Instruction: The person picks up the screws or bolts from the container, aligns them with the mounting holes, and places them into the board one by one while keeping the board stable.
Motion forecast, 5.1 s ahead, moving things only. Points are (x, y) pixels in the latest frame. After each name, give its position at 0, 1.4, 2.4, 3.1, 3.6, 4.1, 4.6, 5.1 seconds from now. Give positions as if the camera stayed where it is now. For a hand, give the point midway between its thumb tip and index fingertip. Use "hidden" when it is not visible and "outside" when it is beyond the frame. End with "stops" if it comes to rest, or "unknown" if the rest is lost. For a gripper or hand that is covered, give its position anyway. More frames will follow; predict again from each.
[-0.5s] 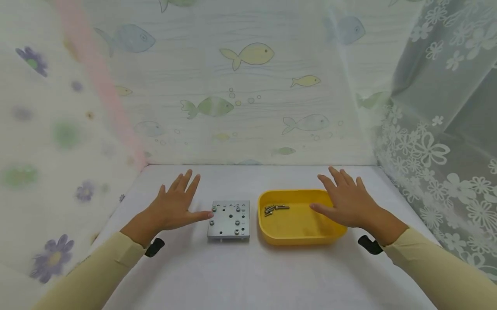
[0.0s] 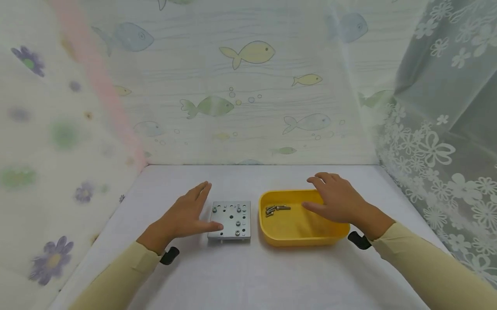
silver socket-head bolt: hidden hidden (277, 208) (275, 207) (277, 206) (278, 197) (277, 195) (272, 191)
left hand: (214, 204) (217, 215) (215, 219) stops
right hand: (303, 193) (282, 204) (275, 210) (276, 210) (277, 207) (276, 198) (276, 194) (271, 189)

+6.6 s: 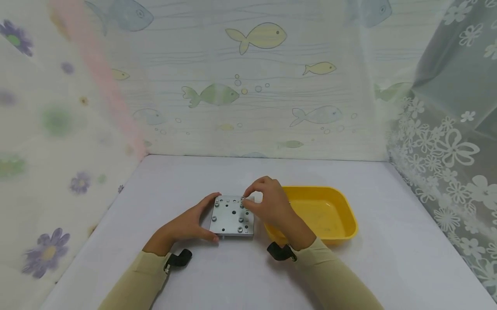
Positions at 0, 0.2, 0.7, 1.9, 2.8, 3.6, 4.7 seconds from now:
silver socket-head bolt: (242, 203) (239, 205) (235, 207) stops
right hand: (241, 200) (238, 201) (235, 204) (233, 209) (234, 213) (234, 207) (265, 190)

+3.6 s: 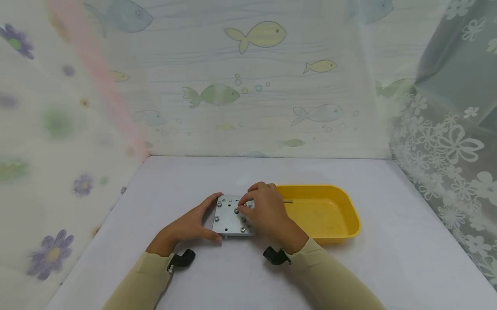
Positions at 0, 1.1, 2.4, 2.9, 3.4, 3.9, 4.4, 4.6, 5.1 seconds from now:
right hand: (236, 207) (267, 190) (279, 199) (274, 207) (271, 211) (272, 214) (272, 214) (272, 212) (274, 205)

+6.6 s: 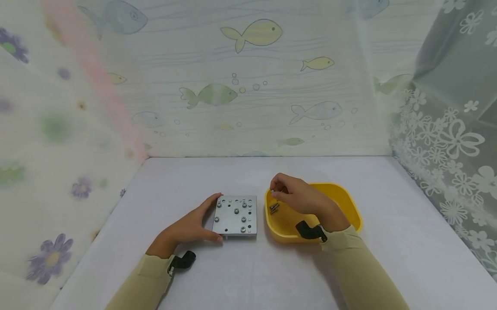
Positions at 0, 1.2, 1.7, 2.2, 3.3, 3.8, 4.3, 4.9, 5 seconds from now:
silver socket-head bolt: (272, 192) (256, 199) (250, 205) (249, 207) stops
right hand: (270, 193) (253, 201) (247, 206) (246, 208) (245, 207) (247, 206) (246, 209) stops

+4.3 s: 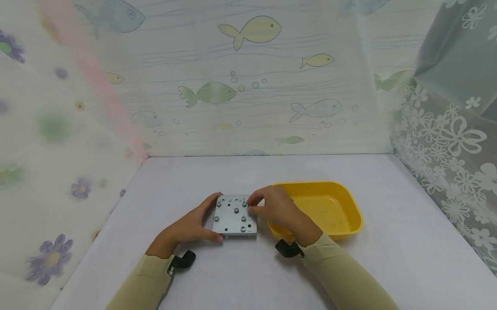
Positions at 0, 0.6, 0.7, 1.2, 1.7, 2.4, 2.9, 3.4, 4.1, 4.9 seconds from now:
right hand: (245, 208) (246, 210) (246, 211) (246, 212) (247, 217) (255, 203) (263, 196) (278, 190) (284, 198) (290, 205)

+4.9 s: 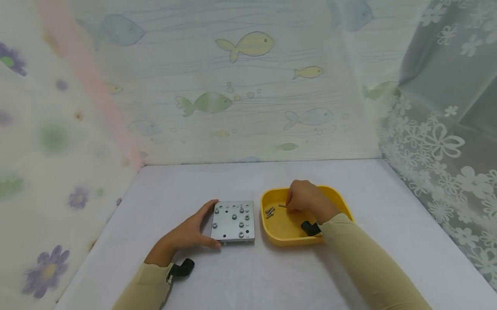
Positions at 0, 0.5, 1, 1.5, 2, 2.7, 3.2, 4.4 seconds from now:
long thin screw: (283, 206) (284, 207) (282, 207) (280, 206) (277, 204) (270, 201) (251, 211) (231, 224)
right hand: (286, 209) (286, 208) (284, 206) (279, 204) (277, 199) (269, 198) (250, 209) (228, 223)

